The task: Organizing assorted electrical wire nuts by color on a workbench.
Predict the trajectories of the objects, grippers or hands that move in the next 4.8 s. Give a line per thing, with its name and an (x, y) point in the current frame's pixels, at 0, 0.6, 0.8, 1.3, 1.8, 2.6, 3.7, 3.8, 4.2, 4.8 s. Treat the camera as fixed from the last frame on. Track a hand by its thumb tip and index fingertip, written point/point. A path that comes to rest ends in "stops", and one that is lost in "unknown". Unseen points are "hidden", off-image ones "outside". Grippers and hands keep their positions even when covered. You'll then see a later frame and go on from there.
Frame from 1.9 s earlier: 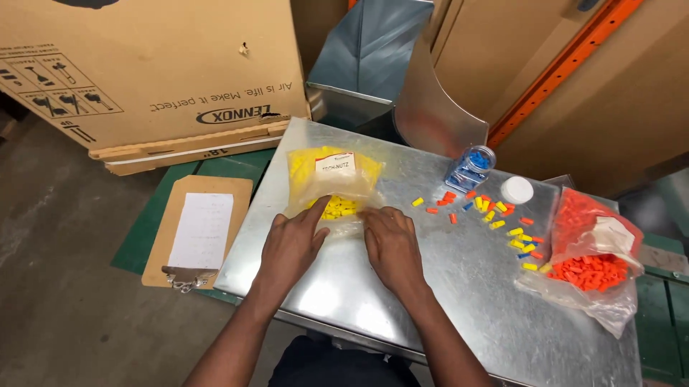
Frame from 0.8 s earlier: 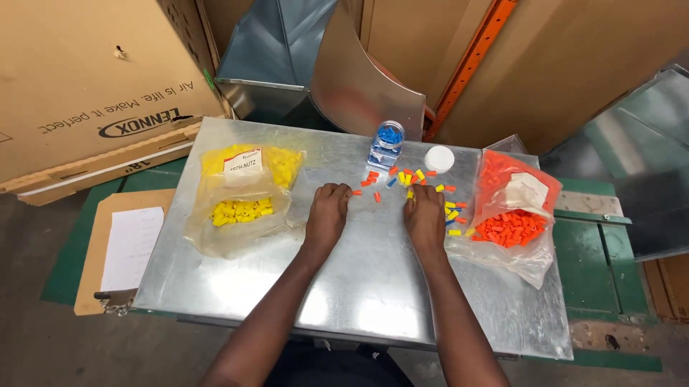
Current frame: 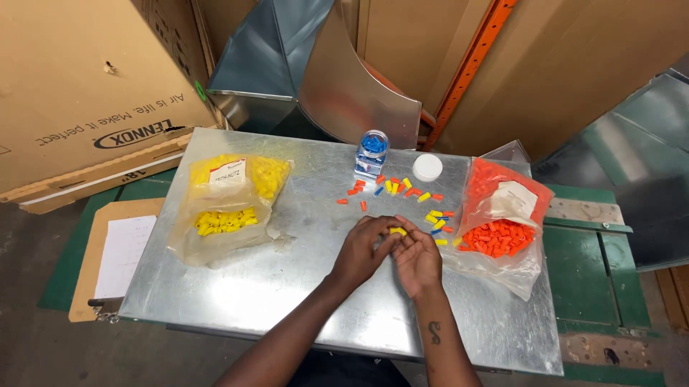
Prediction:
handful of yellow wire nuts: (397, 230) (414, 249) (409, 247) (342, 252) (229, 227) hidden hidden hidden hidden hidden
handful of orange wire nuts: (354, 192) (354, 192) (354, 192) (354, 192) (354, 192) (354, 192) (365, 210) (365, 214) (371, 221) (448, 247)
left hand: (398, 237)/(400, 225) (394, 196)/(401, 187) (400, 203)/(403, 189) (311, 245)/(314, 237) (199, 244)/(195, 220) (298, 251)/(307, 238) (362, 217)/(362, 207) (363, 219)/(363, 212) (366, 225)/(369, 217) (441, 247)/(448, 237)
right hand: (414, 230)/(400, 215) (432, 239)/(415, 231) (427, 236)/(408, 227) (352, 240)/(337, 235) (232, 215)/(228, 216) (346, 220)/(355, 201) (365, 216)/(365, 205) (365, 221)/(365, 209) (367, 225)/(371, 217) (450, 253)/(455, 243)

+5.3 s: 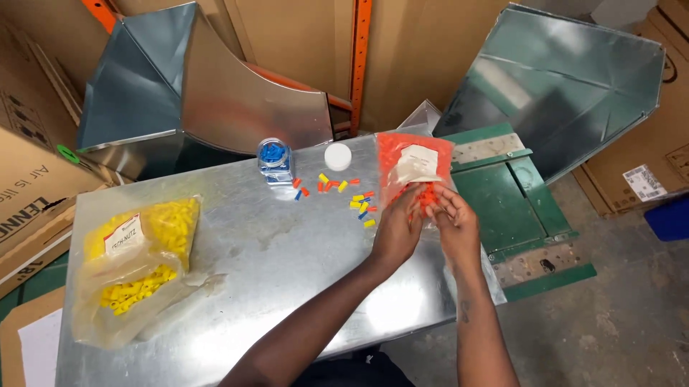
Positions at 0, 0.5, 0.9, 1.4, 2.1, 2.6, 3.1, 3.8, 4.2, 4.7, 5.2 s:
blue wire nut: (363, 215) (363, 215) (327, 207) (300, 194) hidden hidden hidden hidden hidden hidden hidden
small bunch of yellow wire nuts: (358, 203) (358, 203) (358, 203) (358, 203) (358, 203) (358, 203) (355, 202) (339, 252) (342, 260) (346, 267) (383, 248)
small bunch of yellow wire nuts: (333, 183) (333, 183) (333, 183) (333, 183) (333, 183) (333, 183) (333, 183) (343, 183) (346, 180) hidden hidden
left hand: (416, 210)/(425, 185) (363, 223)/(361, 213) (321, 212)/(321, 208) (297, 202)/(298, 197) (299, 217)/(302, 207) (284, 176)/(286, 162) (277, 155)/(280, 147) (328, 177)/(333, 179) (345, 179)/(348, 175) (354, 184)/(356, 183) (355, 200)/(363, 199)
right hand: (435, 209)/(437, 185) (385, 225)/(378, 213) (377, 197)/(367, 198) (371, 206)/(371, 201) (284, 150)/(284, 140) (369, 174)/(371, 160) (357, 211)/(358, 189) (347, 258)/(341, 254) (349, 265)/(341, 260) (353, 273)/(346, 267) (392, 246)/(388, 239)

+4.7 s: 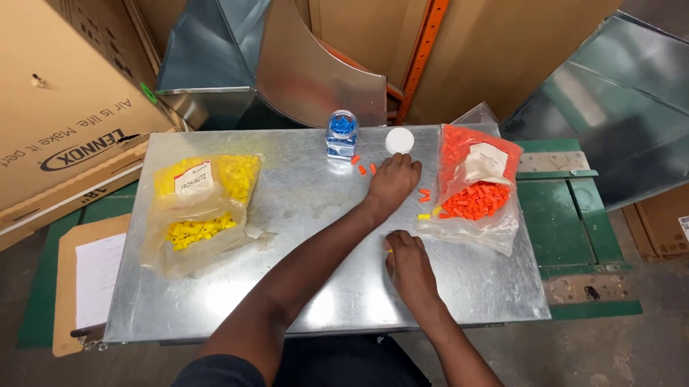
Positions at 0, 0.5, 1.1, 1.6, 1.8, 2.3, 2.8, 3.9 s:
small bunch of yellow wire nuts: (388, 250) (431, 240) (367, 247) (231, 225) (222, 220) hidden hidden hidden
small bunch of yellow wire nuts: hidden hidden (318, 236) (195, 229) (183, 230) hidden hidden hidden
yellow wire nut: (423, 216) (423, 216) (423, 216) (423, 216) (423, 216) (423, 216) hidden (267, 253)
yellow wire nut: (436, 211) (436, 211) (436, 211) (436, 211) (436, 211) (436, 211) (436, 211) (320, 237)
left hand: (406, 172)/(409, 170) (408, 187)/(416, 188) (324, 242)/(323, 232) (196, 236)/(188, 222) (183, 237)/(177, 221) (271, 262)/(272, 257) (376, 222)/(385, 213) (268, 259)/(266, 250)
right hand: (393, 258)/(387, 251) (438, 240)/(435, 232) (363, 253)/(355, 238) (217, 242)/(211, 216) (211, 237)/(221, 205) (331, 221)/(320, 206) (424, 235)/(415, 222) (324, 242)/(319, 236)

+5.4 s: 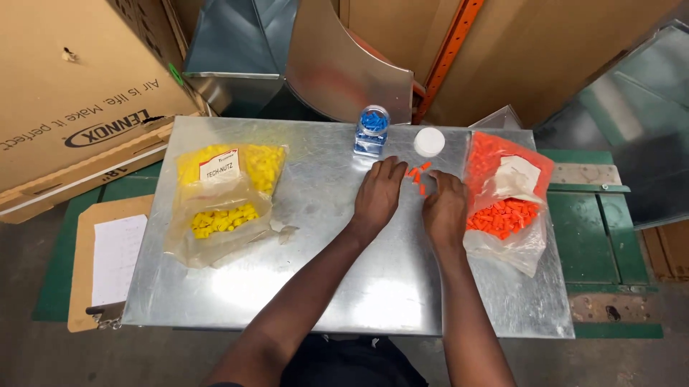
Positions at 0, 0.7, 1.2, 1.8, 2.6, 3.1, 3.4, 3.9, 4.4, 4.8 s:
handful of orange wire nuts: (417, 176) (412, 183) (410, 194) (403, 195) (484, 229) hidden hidden hidden hidden hidden
orange wire nut: hidden hidden hidden hidden (417, 193) (417, 193) (417, 193) (416, 193) (412, 207) (487, 241)
small bunch of orange wire nuts: hidden hidden hidden hidden hidden (378, 187) (372, 195) (380, 196) (389, 205) (461, 236)
left hand: (397, 178)/(405, 165) (405, 195)/(414, 174) (402, 197)/(407, 187) (395, 198)/(400, 188) (374, 201)/(385, 186) (375, 199)/(379, 187) (371, 204)/(372, 191) (375, 202)/(383, 193) (385, 210)/(390, 199) (457, 245)/(470, 227)
right hand: (434, 198)/(432, 173) (418, 196)/(416, 176) (411, 204)/(411, 186) (414, 207)/(408, 199) (475, 234)/(481, 222) (486, 242)/(486, 228) (409, 238)/(395, 224) (414, 196)/(414, 188) (416, 211)/(410, 204) (483, 250)/(486, 233)

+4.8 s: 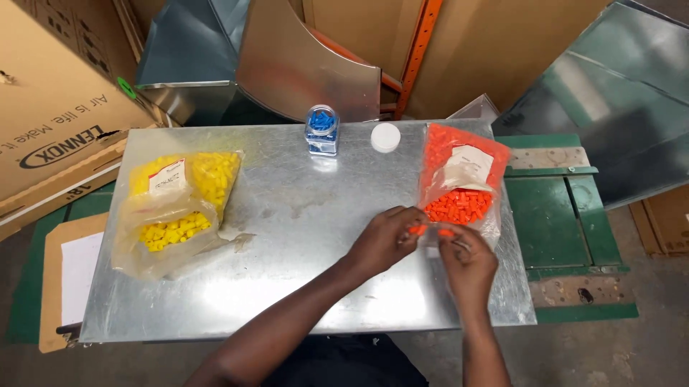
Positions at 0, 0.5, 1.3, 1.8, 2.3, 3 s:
plastic bag of orange wire nuts: (461, 186) (463, 179) (468, 181) (453, 201) stops
left hand: (414, 238)/(424, 220) (457, 210)/(471, 200) (431, 164)/(438, 156) (409, 211)/(403, 193) (366, 249)/(367, 240) (286, 294)/(290, 287)
right hand: (442, 241)/(443, 224) (476, 218)/(485, 193) (513, 209)/(523, 198) (471, 241)/(491, 237) (443, 266)/(443, 256) (360, 298)/(352, 296)

